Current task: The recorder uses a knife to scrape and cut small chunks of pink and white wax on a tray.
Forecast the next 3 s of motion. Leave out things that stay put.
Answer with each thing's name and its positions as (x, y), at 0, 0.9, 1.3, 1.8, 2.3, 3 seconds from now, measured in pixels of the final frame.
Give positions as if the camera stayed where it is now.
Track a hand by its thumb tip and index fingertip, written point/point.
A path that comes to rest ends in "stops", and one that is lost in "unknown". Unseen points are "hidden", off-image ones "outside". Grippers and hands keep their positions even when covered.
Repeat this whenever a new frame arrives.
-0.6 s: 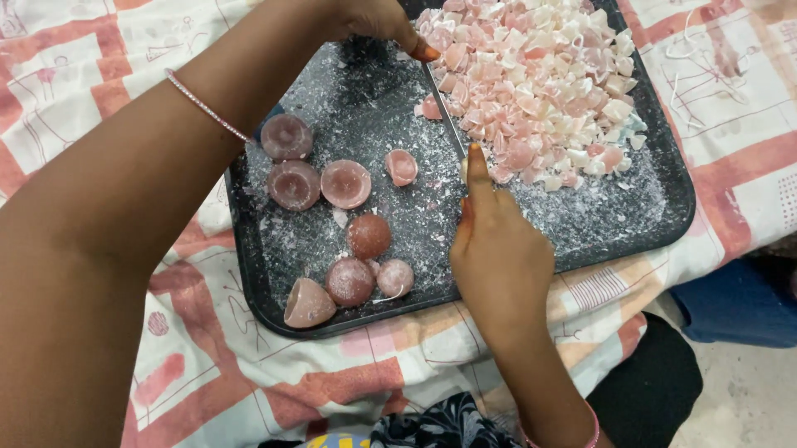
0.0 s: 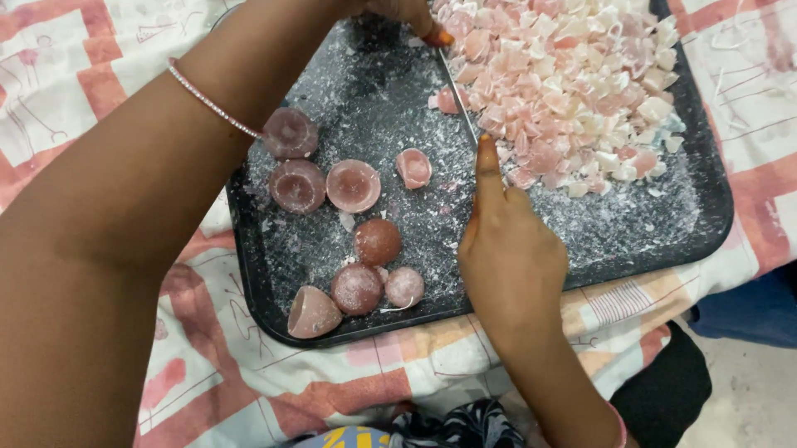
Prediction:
knife with pale handle: (468, 122) (496, 123) (479, 127) (473, 133) (460, 131) (441, 144)
small pink wax shell piece: (413, 168) (413, 168) (414, 158) (394, 122) (396, 105) (403, 101)
right hand: (478, 211)/(491, 140) (493, 195)/(520, 138) (484, 196)/(504, 140) (481, 198)/(499, 142) (474, 200)/(491, 142) (462, 207)/(465, 152)

